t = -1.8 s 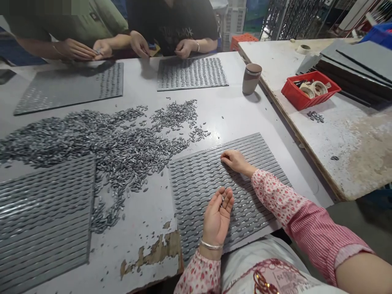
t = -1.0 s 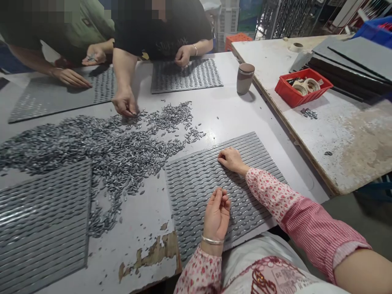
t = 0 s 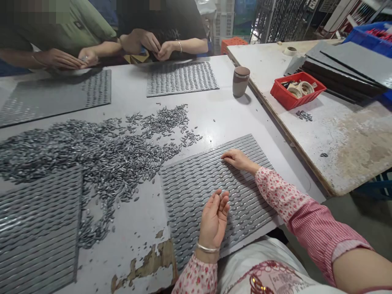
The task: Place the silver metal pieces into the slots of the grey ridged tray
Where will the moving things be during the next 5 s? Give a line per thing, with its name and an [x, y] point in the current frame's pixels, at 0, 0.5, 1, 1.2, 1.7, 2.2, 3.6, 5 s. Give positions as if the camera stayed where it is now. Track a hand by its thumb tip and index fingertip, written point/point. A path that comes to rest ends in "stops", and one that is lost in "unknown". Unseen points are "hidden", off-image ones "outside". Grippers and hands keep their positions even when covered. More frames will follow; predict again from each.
handful of silver metal pieces: [220, 201] hidden hidden hidden [211, 203] [205, 200] hidden [122, 189]
left hand: [219, 197]/[219, 192] [218, 198]/[219, 195] [214, 195]/[214, 194] [210, 194]/[209, 194] [208, 198]/[209, 192] [194, 195]/[201, 188] [207, 199]/[208, 196] [110, 178]/[118, 175]
right hand: [225, 159]/[222, 159] [223, 160]/[223, 161] [219, 165]/[219, 166] [212, 196]/[213, 193] [206, 162]/[209, 162] [204, 190]/[205, 186] [215, 158]/[216, 158] [218, 158]/[219, 160]

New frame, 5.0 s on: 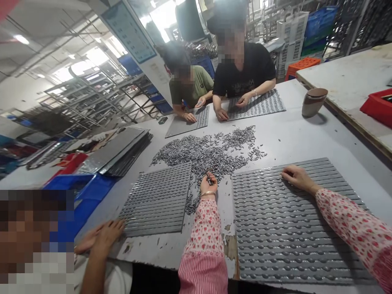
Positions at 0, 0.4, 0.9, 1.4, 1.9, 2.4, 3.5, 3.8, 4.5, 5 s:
handful of silver metal pieces: [209, 180] [208, 182] [252, 198] [284, 211] [281, 213] [282, 213] [273, 207] [273, 204] [277, 209] [276, 210]
left hand: [206, 171]/[208, 170] [205, 173]/[208, 172] [252, 187]/[253, 184] [284, 200]/[285, 203] [279, 203]/[282, 202] [280, 198]/[280, 199] [270, 193]/[272, 197] [270, 195]/[273, 192] [274, 196]/[276, 194] [276, 197]/[276, 194]
right hand: [283, 174]/[284, 176] [282, 173]/[283, 176] [278, 185]/[277, 186] [287, 200]/[288, 202] [286, 173]/[288, 175] [283, 195]/[284, 197] [271, 189]/[271, 189] [277, 179]/[278, 181] [280, 171]/[279, 171] [278, 172]/[277, 173]

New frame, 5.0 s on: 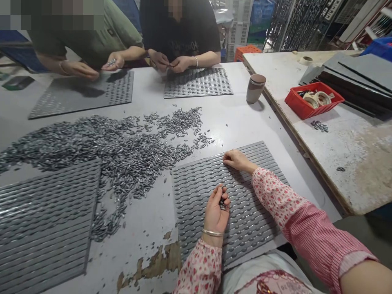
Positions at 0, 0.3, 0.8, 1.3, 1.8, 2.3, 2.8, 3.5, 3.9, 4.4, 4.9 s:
handful of silver metal pieces: [222, 203] [222, 203] [223, 197] [224, 200] [222, 201] [212, 205] [210, 204] [213, 203] [212, 201] [214, 205] [215, 202]
left hand: [221, 189]/[222, 186] [220, 189]/[221, 186] [221, 187]/[223, 183] [223, 191]/[224, 186] [219, 190]/[218, 184] [210, 191]/[212, 192] [210, 194]/[211, 190] [212, 188]/[211, 189] [210, 191]/[211, 190] [212, 189]/[212, 189] [213, 186]/[212, 185]
right hand: [225, 161]/[224, 162] [225, 160]/[225, 162] [227, 173]/[228, 175] [233, 157]/[234, 159] [221, 192]/[218, 189] [218, 165]/[218, 163] [215, 160]/[215, 160] [215, 192]/[215, 189] [216, 156]/[216, 157] [215, 158]/[216, 159] [214, 185]/[215, 184]

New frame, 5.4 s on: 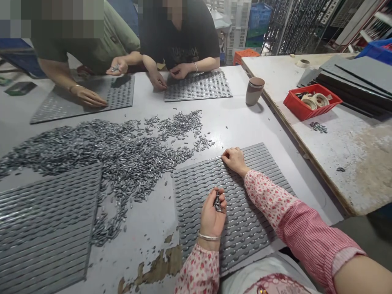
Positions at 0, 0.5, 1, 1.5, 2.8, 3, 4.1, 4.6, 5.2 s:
left hand: [215, 192]/[217, 190] [213, 190]/[214, 187] [215, 192]/[217, 186] [219, 195]/[218, 190] [221, 191]/[224, 188] [220, 192]/[223, 189] [224, 193]/[225, 190] [223, 190]/[223, 189] [223, 189]/[225, 185]
right hand: [223, 156]/[224, 158] [216, 181]/[215, 179] [224, 162]/[223, 164] [223, 160]/[223, 161] [232, 165]/[228, 167] [234, 155]/[231, 156] [230, 158]/[229, 159] [226, 178]/[227, 179] [227, 165]/[228, 166]

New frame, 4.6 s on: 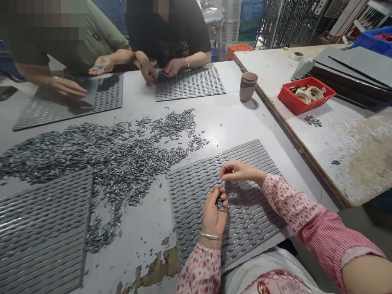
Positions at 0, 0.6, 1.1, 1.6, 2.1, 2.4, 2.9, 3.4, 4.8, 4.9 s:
handful of silver metal pieces: [219, 203] [219, 198] [223, 202] [246, 217] [258, 259] [261, 261] [263, 253] [264, 256] [262, 252] [262, 252]
left hand: [218, 189]/[218, 188] [218, 188]/[221, 184] [223, 190]/[223, 188] [248, 201]/[244, 201] [263, 239]/[260, 236] [266, 242]/[264, 239] [266, 233]/[263, 234] [267, 237]/[265, 235] [264, 239]/[264, 231] [265, 240]/[264, 231]
right hand: [221, 177]/[222, 178] [222, 163]/[223, 165] [225, 152]/[226, 152] [252, 203]/[250, 201] [276, 232]/[277, 234] [272, 228]/[274, 231] [269, 241]/[270, 238] [270, 224]/[271, 225] [267, 218]/[269, 222] [268, 219]/[269, 223]

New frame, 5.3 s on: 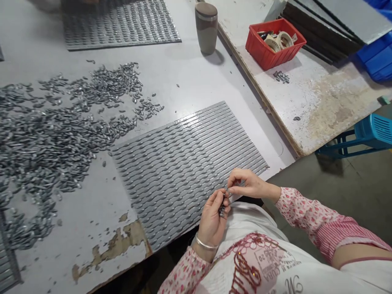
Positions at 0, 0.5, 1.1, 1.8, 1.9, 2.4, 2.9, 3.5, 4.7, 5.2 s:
left hand: [223, 193]/[224, 192] [223, 192]/[224, 187] [223, 194]/[221, 191] [226, 195]/[225, 189] [225, 195]/[223, 191] [224, 192]/[223, 192] [223, 193]/[224, 190] [213, 187]/[221, 181] [219, 192]/[222, 187] [218, 189]/[219, 188]
right hand: [229, 191]/[231, 189] [231, 176]/[233, 178] [230, 177]/[233, 178] [230, 171]/[233, 173] [229, 171]/[232, 173] [225, 187]/[227, 186] [225, 168]/[228, 170] [221, 193]/[220, 192] [222, 166]/[223, 168] [221, 194]/[222, 191]

